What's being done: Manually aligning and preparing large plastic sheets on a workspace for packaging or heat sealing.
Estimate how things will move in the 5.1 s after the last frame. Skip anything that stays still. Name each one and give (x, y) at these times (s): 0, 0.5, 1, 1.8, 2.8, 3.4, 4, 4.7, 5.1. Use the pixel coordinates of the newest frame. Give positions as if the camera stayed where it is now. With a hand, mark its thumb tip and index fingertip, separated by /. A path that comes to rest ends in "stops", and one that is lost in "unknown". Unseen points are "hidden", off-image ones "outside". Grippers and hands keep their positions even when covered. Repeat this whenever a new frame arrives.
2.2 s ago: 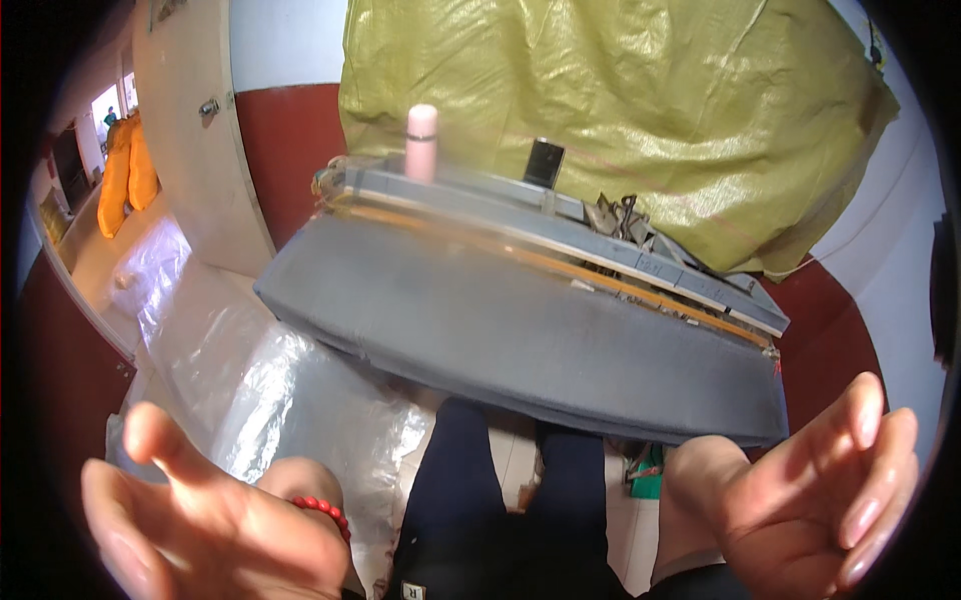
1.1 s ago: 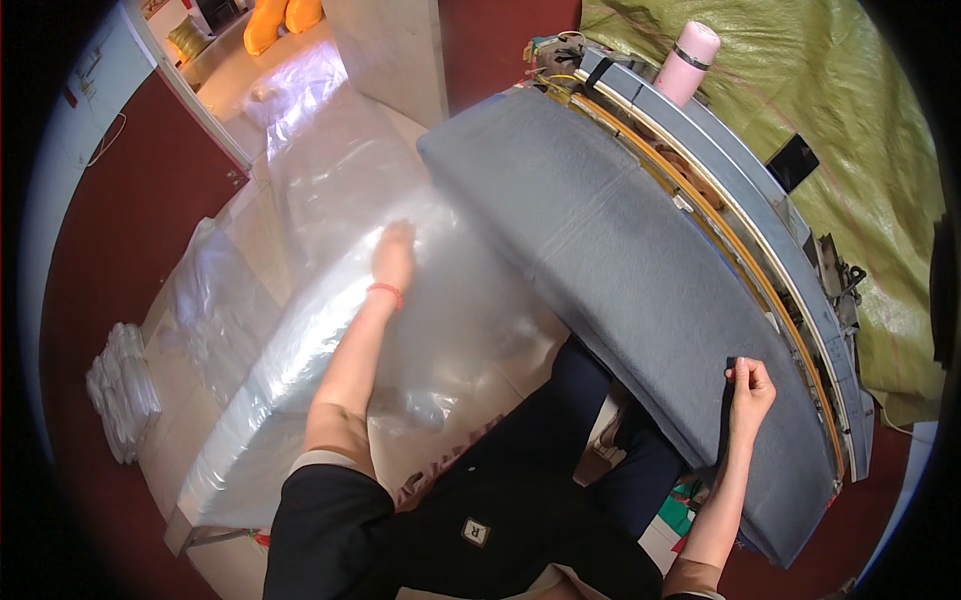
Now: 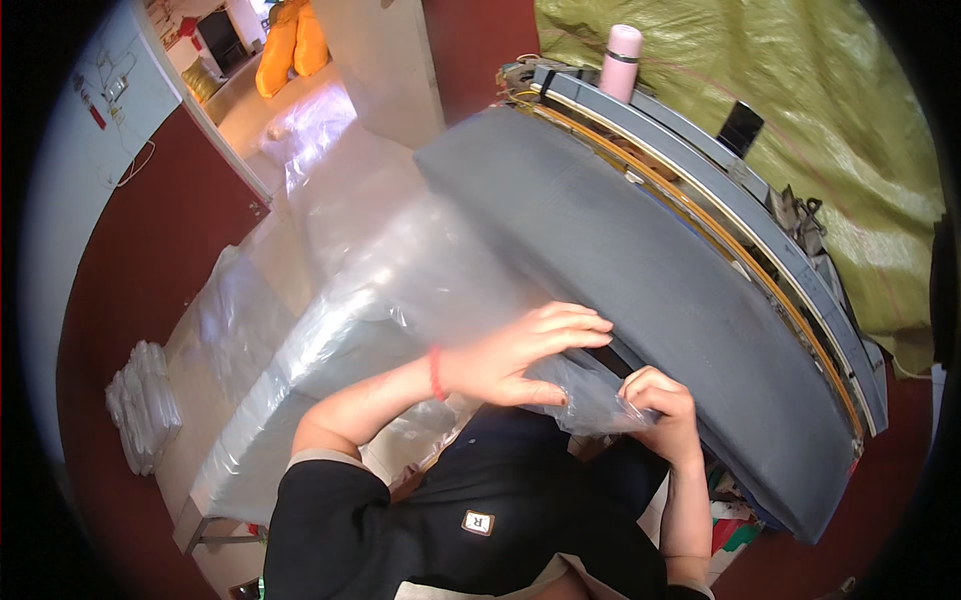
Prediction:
large clear plastic sheet: (526, 367) (621, 386) (752, 348) (801, 331) (756, 374) (635, 389) (642, 324) (702, 375) (673, 343)
left hand: (576, 401)/(606, 348) (736, 360)/(756, 340) (759, 158)/(731, 105) (750, 145)/(721, 87) (749, 209)/(750, 208) (407, 138)/(408, 139) (508, 154)/(504, 130) (510, 147)/(508, 127) (488, 135)/(487, 116)
right hand: (620, 413)/(636, 411) (683, 407)/(687, 395) (724, 331)/(726, 329) (726, 331)/(729, 328) (667, 458)/(665, 453) (818, 565)/(823, 559) (809, 519)/(810, 519) (815, 476)/(829, 472) (806, 449)/(824, 444)

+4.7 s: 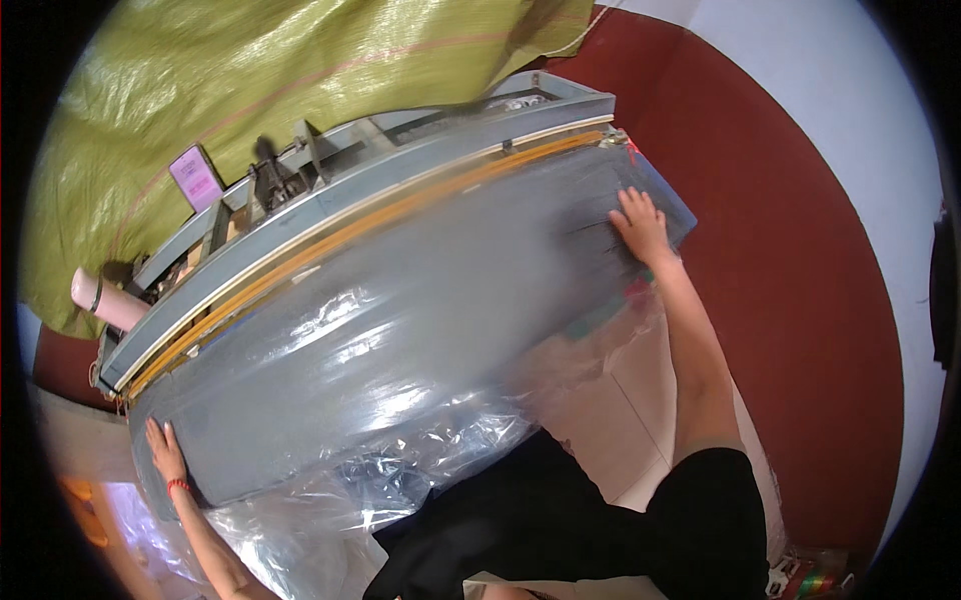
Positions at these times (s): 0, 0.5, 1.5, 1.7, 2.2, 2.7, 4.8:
large clear plastic sheet: (405, 360) (375, 366) (310, 423) (310, 423) (285, 462) (311, 478) (389, 371)
roll of clear plastic film: (285, 562) (285, 562) outside outside (313, 590) stops
left hand: (167, 426)/(151, 415) (155, 438)/(141, 426) outside outside outside unknown
right hand: (608, 220)/(615, 198) (569, 223)/(577, 194) (453, 172)/(454, 136) (459, 180)/(455, 147) (269, 496)/(250, 489) (432, 489)/(419, 478) (571, 177)/(579, 180)

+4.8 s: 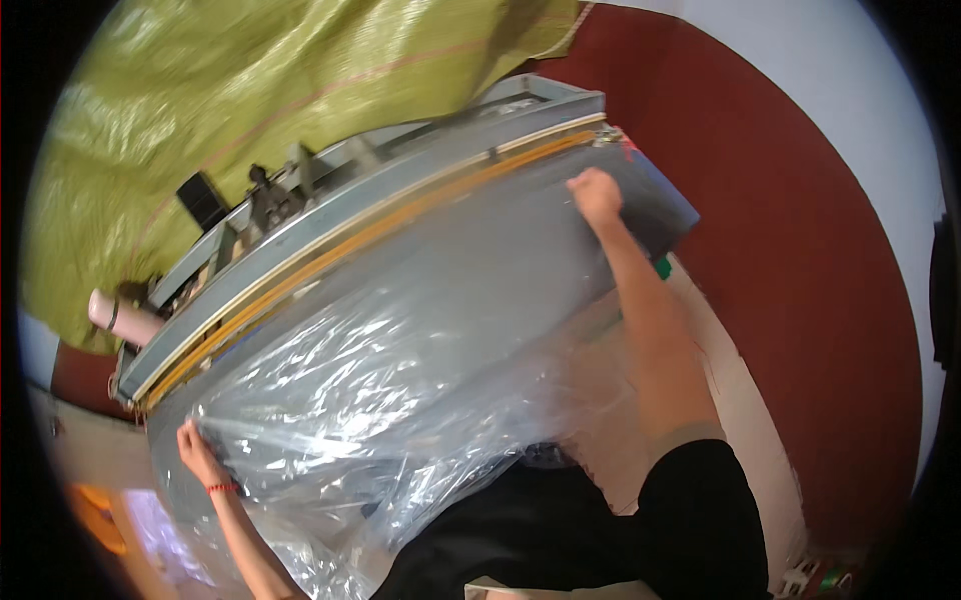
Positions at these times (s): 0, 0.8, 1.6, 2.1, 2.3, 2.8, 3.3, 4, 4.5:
large clear plastic sheet: (405, 375) (395, 410) (395, 400) (416, 366) (412, 379) (397, 397) (394, 393) (411, 366) (413, 351)
left hand: (191, 420)/(198, 428) (232, 469)/(212, 441) (226, 407)/(217, 395) (171, 391)/(177, 393) (175, 393)/(180, 400) (209, 395)/(203, 388) (216, 385)/(211, 388) (168, 390)/(173, 387) (169, 374)/(174, 383)
right hand: (579, 179)/(588, 181) (687, 177)/(693, 178) (692, 176)/(697, 181) (670, 153)/(665, 157) (628, 153)/(632, 157) (669, 164)/(675, 165) (670, 165)/(671, 170) (662, 141)/(662, 142) (595, 135)/(600, 140)

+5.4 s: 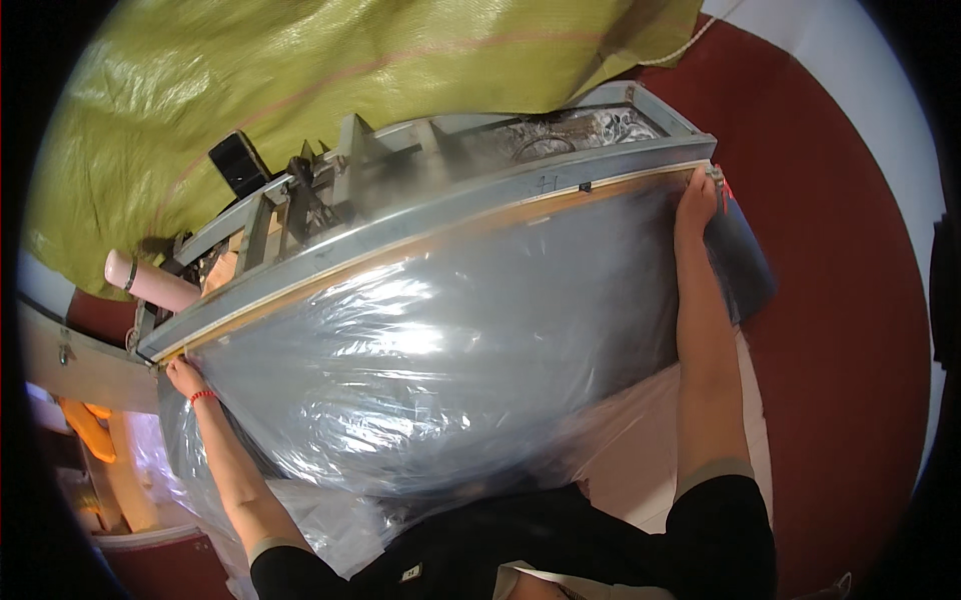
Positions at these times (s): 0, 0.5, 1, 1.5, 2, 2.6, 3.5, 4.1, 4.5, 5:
large clear plastic sheet: (443, 352) (401, 397) (307, 474) (337, 467) (385, 440) (366, 434) (395, 402) (417, 365) (407, 386) (332, 448)
left hand: (172, 355)/(178, 355) (182, 361)/(184, 362) (193, 418)/(190, 415) (268, 407)/(259, 404) (320, 497)/(326, 496) (239, 438)/(221, 418) (172, 360)/(181, 359) (174, 351)/(176, 358) (173, 358)/(177, 356) (179, 423)/(180, 420)
right hand: (702, 166)/(694, 178) (729, 196)/(728, 188) (260, 407)/(242, 352) (335, 352)/(347, 350) (677, 215)/(685, 218) (749, 233)/(756, 239) (762, 201)/(751, 199) (689, 165)/(691, 170) (685, 166)/(680, 174) (485, 191)/(488, 151)

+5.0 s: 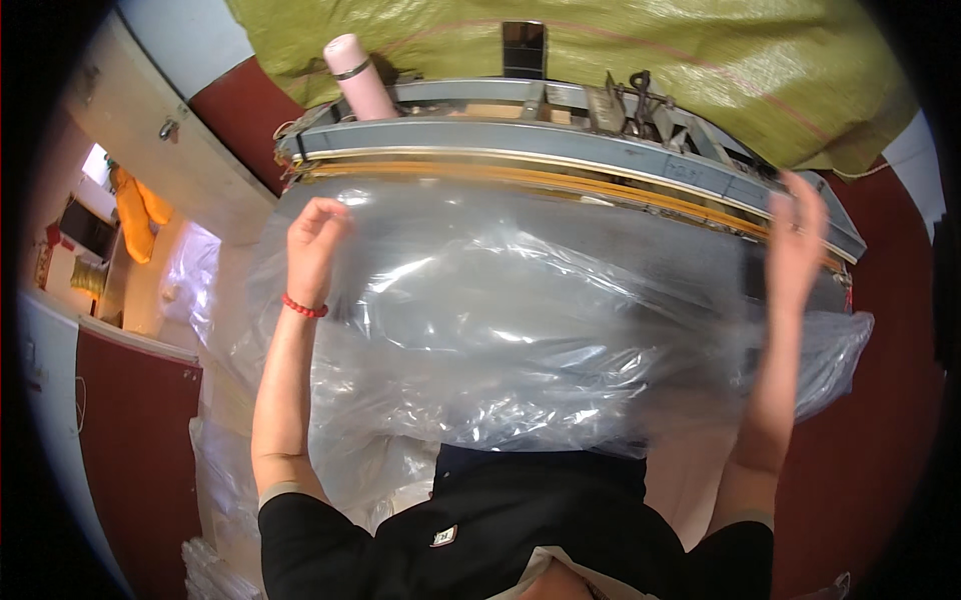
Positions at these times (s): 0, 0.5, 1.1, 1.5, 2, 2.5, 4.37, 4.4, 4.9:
large clear plastic sheet: (518, 330) (484, 348) (544, 350) (547, 357) (543, 344) (555, 373) (620, 319) (619, 323) (569, 362)
left hand: (342, 218)/(345, 216) (340, 263)/(334, 259) (310, 263)/(315, 255) (404, 369)/(396, 315) (413, 251)/(405, 206) (431, 333)/(423, 294) (345, 179)/(342, 202) (347, 183)/(345, 205) (522, 244)/(520, 251)
right hand: (782, 198)/(790, 176) (521, 239)/(528, 244) (849, 324)/(846, 329) (853, 347)/(851, 353) (855, 346)/(855, 350) (855, 347)/(854, 350) (847, 282)/(848, 286) (850, 289)/(849, 293) (716, 243)/(727, 206)

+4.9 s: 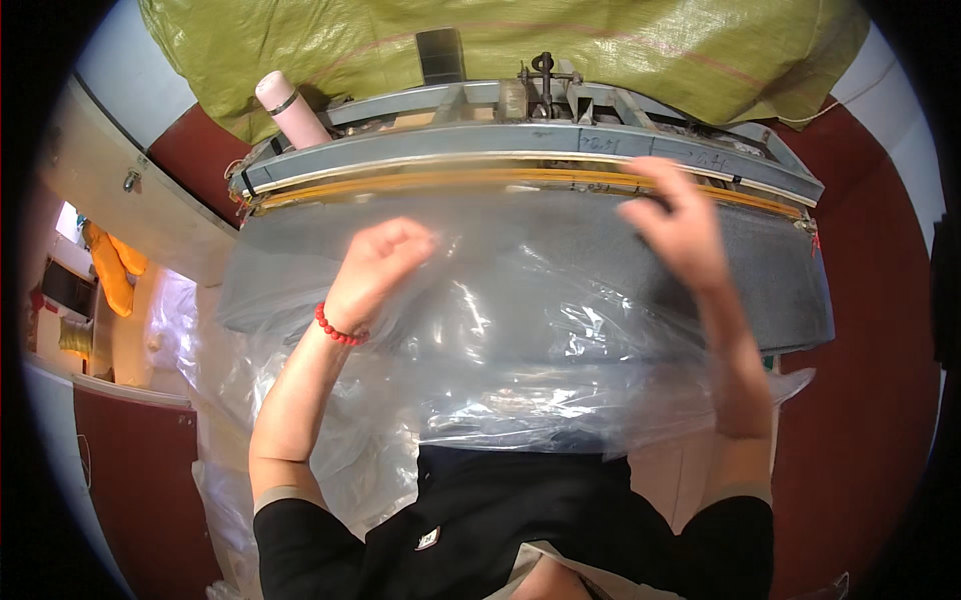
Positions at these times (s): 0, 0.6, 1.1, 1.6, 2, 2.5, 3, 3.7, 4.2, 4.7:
large clear plastic sheet: (495, 345) (466, 369) (485, 346) (470, 324) (471, 329) (488, 323) (522, 304) (556, 290) (512, 307) (449, 339)
left hand: (430, 242)/(432, 248) (457, 262)/(448, 257) (325, 410)/(335, 406) (306, 291)/(290, 259) (337, 265)/(334, 234) (354, 212)/(344, 213) (334, 185)/(335, 192) (285, 202)/(287, 206) (281, 210)/(280, 210) (251, 310)/(245, 298)
right hand: (628, 205)/(634, 167) (479, 244)/(469, 246) (787, 239)/(785, 238) (823, 271)/(825, 277) (827, 290)/(829, 298) (842, 304)/(836, 305) (856, 295)/(853, 286) (797, 217)/(795, 222) (733, 147)/(738, 142) (654, 239)/(662, 242)

